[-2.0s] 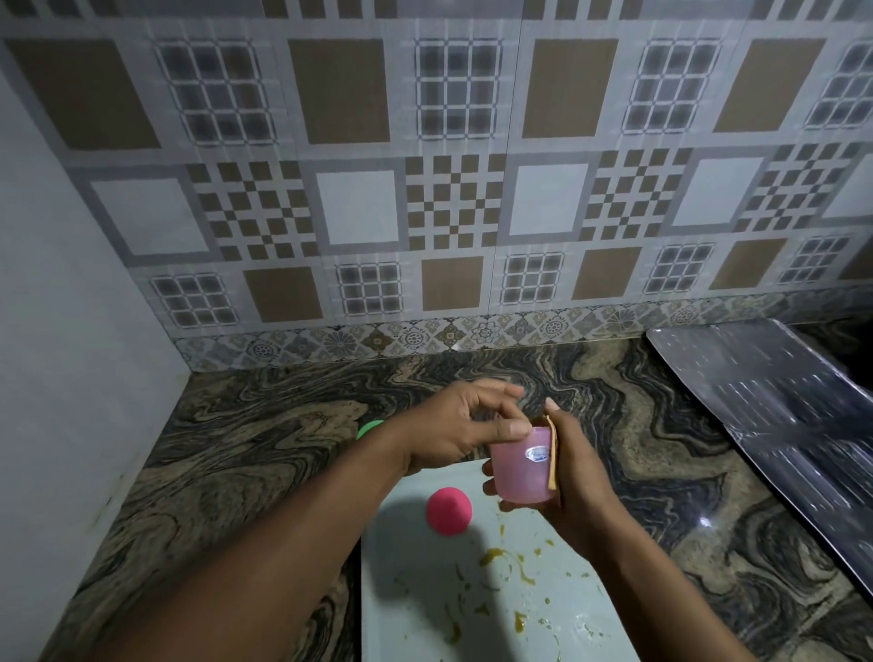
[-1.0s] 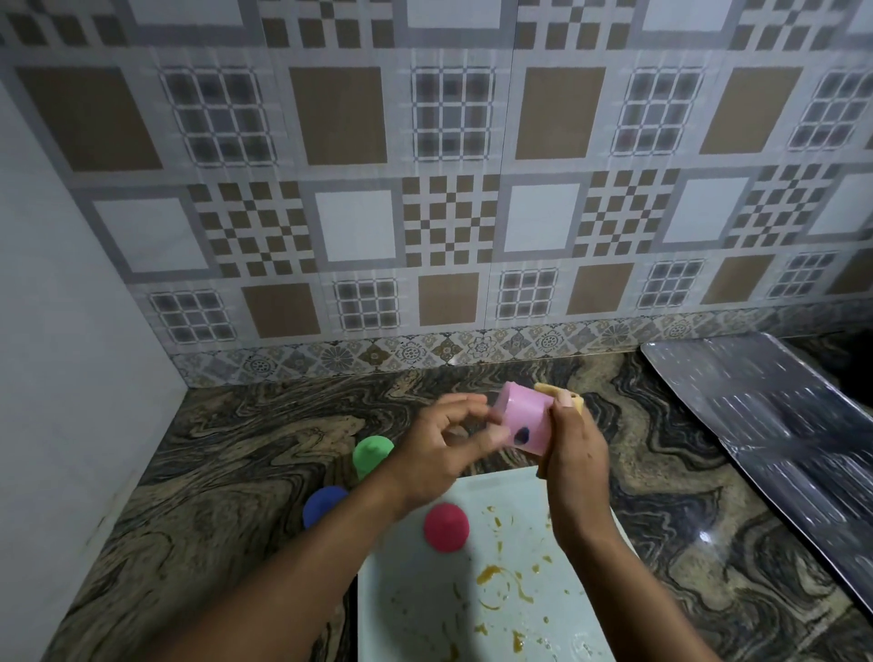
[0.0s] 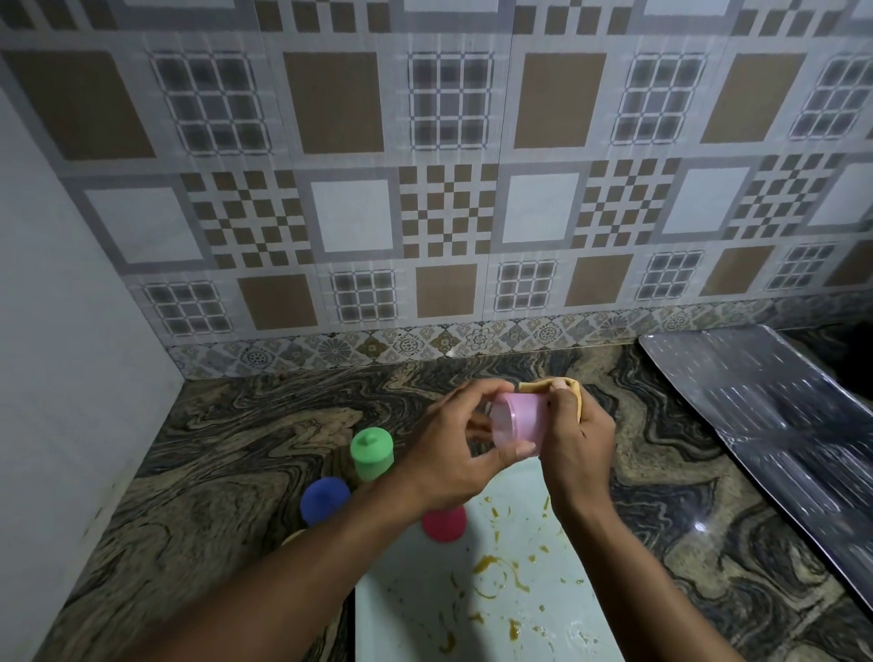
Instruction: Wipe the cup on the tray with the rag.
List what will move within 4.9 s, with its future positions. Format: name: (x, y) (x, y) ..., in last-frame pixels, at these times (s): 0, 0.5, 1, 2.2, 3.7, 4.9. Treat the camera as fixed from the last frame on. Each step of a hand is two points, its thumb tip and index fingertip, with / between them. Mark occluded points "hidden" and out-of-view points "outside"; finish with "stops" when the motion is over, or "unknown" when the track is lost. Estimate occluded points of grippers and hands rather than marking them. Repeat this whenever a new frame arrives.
translucent pink cup: (520, 420) (510, 417) (497, 413) (423, 417) (433, 447) (433, 447)
bright pink lid: (443, 521) (443, 521) (443, 521) (443, 521) (454, 512) (483, 434)
yellow rag: (559, 390) (542, 377) (533, 373) (526, 435) (503, 527) (511, 468)
left hand: (530, 444)/(511, 385) (513, 424)/(499, 384) (494, 438)/(495, 375) (436, 447)/(437, 403) (444, 503)/(442, 499) (475, 441)/(467, 441)
right hand: (561, 384)/(531, 394) (546, 371)/(516, 386) (537, 367)/(505, 380) (549, 385)/(505, 407) (509, 531)/(486, 534) (526, 436)/(498, 443)

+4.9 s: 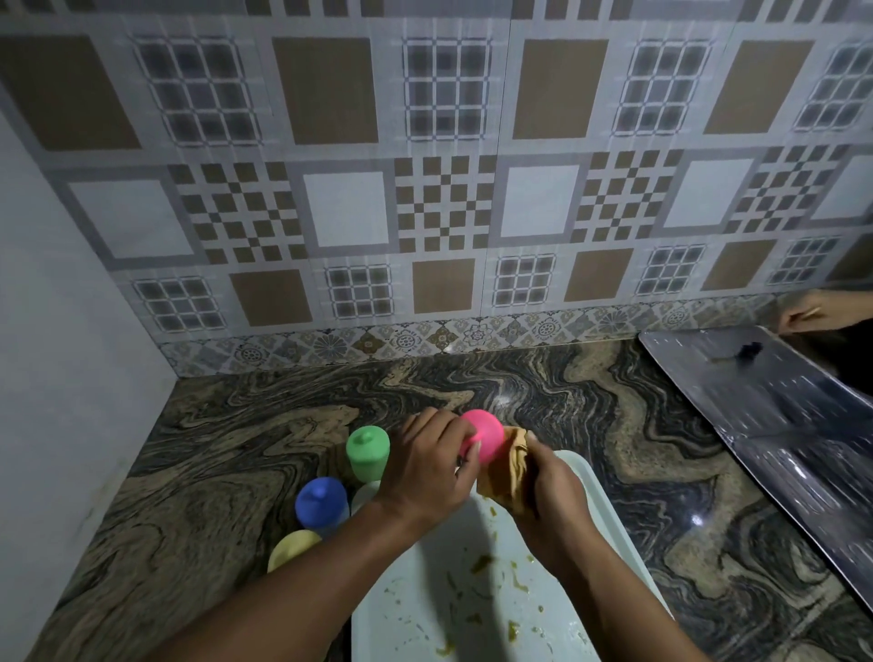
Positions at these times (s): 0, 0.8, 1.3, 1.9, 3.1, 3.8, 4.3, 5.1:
bright pink lid: (480, 435) (481, 454) (483, 440) (485, 415) (490, 434) (489, 399) (485, 409) (492, 390)
yellow rag: (509, 468) (511, 461) (517, 452) (516, 438) (529, 445) (508, 429) (508, 425) (517, 414)
left hand: (473, 441)/(464, 441) (456, 433)/(465, 427) (477, 430)/(479, 428) (472, 418)/(483, 410) (486, 410)/(487, 423) (490, 386)/(494, 398) (486, 381)/(494, 394) (484, 384)/(487, 386)
right hand: (524, 435)/(495, 442) (501, 436)/(486, 437) (511, 429)/(494, 416) (515, 415)/(499, 397) (516, 412)/(494, 408) (511, 408)/(504, 391) (510, 401)/(500, 392) (516, 387)/(501, 375)

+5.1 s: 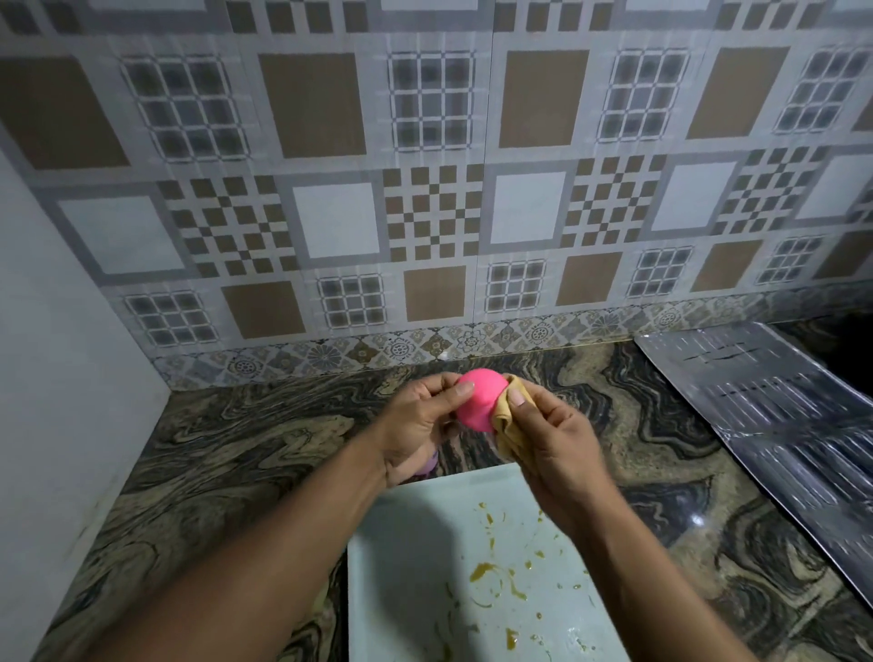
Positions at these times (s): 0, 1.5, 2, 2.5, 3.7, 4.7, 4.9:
bright pink lid: (482, 399) (482, 420) (474, 412) (487, 423) (422, 435) (427, 435) (429, 433)
yellow rag: (509, 420) (504, 443) (536, 454) (519, 448) (491, 473) (483, 471) (479, 465)
left hand: (476, 391)/(478, 394) (486, 419)/(473, 413) (471, 394)/(473, 390) (474, 415)/(475, 406) (420, 426)/(413, 423) stops
right hand: (507, 394)/(492, 382) (512, 414)/(489, 426) (590, 406)/(515, 419) (517, 426)/(500, 421) (507, 472)/(503, 479) (498, 463)/(481, 459) (495, 464)/(481, 458)

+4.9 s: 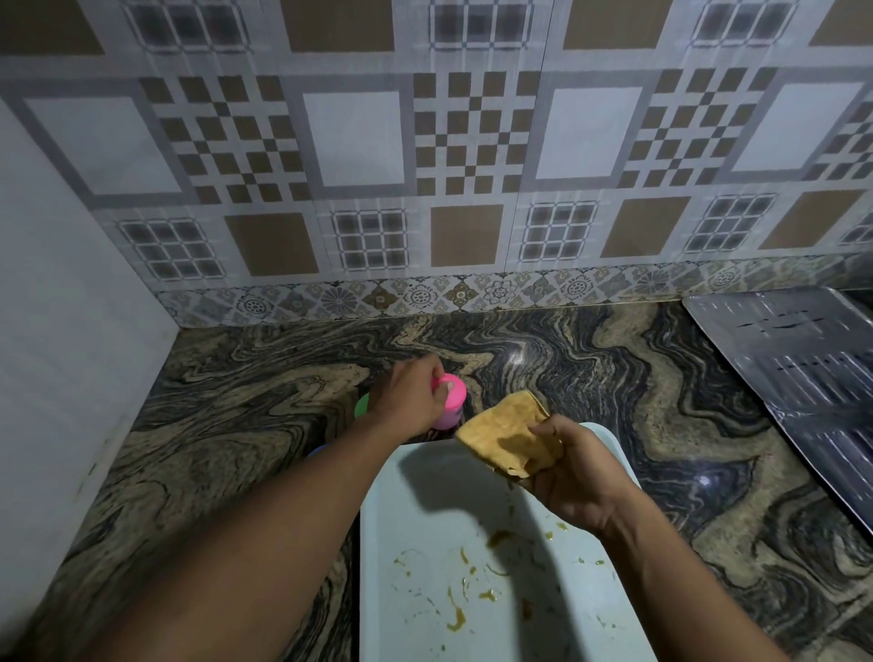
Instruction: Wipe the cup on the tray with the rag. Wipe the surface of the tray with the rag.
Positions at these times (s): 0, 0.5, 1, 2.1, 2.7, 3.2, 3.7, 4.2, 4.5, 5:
yellow rag: (507, 434) (508, 447) (514, 449) (479, 534) (412, 518) (450, 584) (462, 569) (519, 469) (502, 500) (473, 630)
left hand: (448, 383)/(440, 378) (445, 387)/(439, 379) (460, 399)/(444, 383) (397, 511)/(383, 527) (364, 579)/(354, 612) stops
right hand: (526, 436)/(509, 426) (509, 451)/(515, 442) (515, 449)/(508, 434) (493, 535)/(469, 527) (425, 549)/(400, 526) (481, 584)/(438, 581) (474, 603)/(455, 586) (546, 485)/(511, 464) (509, 519)/(488, 502) (514, 645)/(461, 614)

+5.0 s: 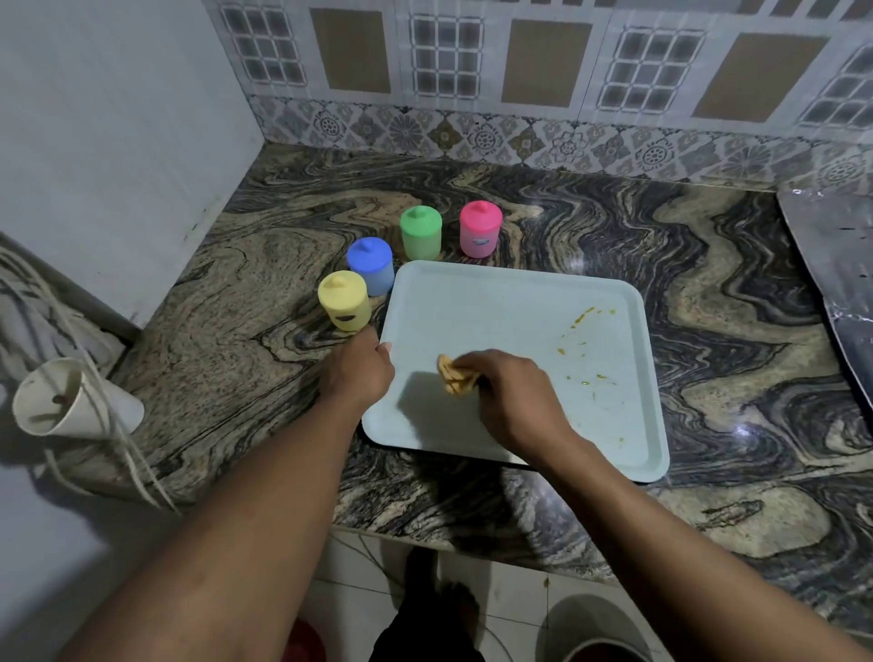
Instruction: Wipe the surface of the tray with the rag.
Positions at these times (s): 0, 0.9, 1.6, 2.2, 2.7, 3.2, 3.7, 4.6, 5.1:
yellow rag: (458, 374) (552, 302) (581, 293) (582, 447) (595, 342) (633, 300) (585, 410) (516, 404) (458, 278)
left hand: (384, 342)/(371, 358) (489, 357)/(480, 316) (476, 359)/(481, 321) (493, 339)/(475, 335) (492, 351)/(482, 322) (501, 348)/(479, 326) (497, 347)/(479, 321) (471, 358)/(482, 325) (389, 358)/(378, 351)
right hand: (487, 387)/(453, 366) (568, 314)/(548, 300) (613, 309)/(580, 282) (597, 482)/(565, 445) (605, 355)/(592, 342) (666, 321)/(634, 292) (576, 459)/(560, 420) (527, 466)/(507, 434) (477, 294)/(471, 287)

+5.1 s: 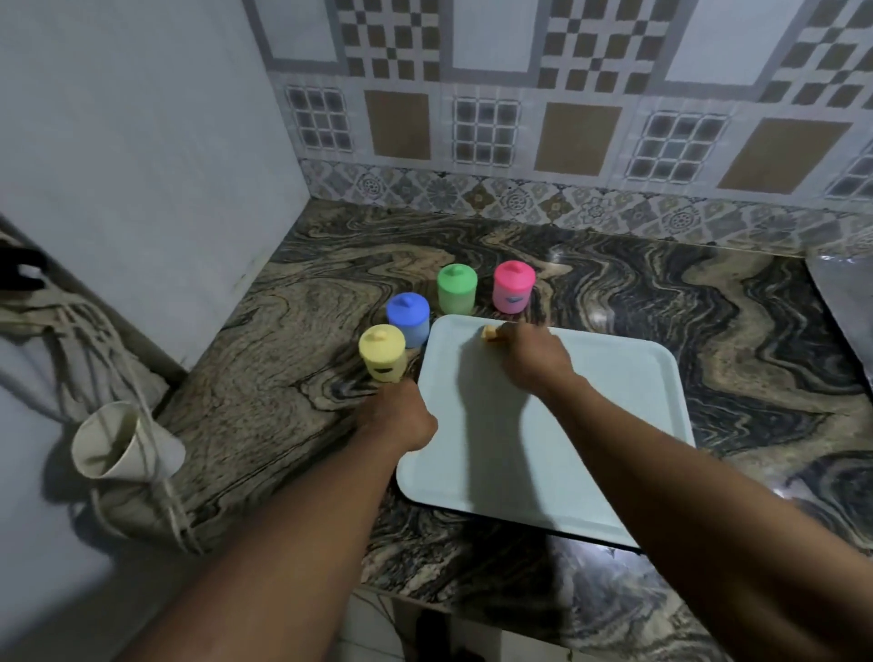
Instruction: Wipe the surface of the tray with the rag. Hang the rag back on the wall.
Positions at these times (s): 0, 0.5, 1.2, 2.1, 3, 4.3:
yellow rag: (492, 334) (469, 447) (446, 475) (515, 501) (565, 505) (408, 186)
left hand: (424, 411)/(412, 403) (417, 408)/(413, 419) (417, 405)/(413, 413) (422, 399)/(407, 420) (420, 398)/(408, 423) (382, 170)/(382, 168)
right hand: (512, 352)/(504, 343) (498, 461)/(471, 435) (462, 521)/(432, 496) (546, 511)/(517, 491) (598, 518)/(564, 498) (431, 162)/(430, 157)

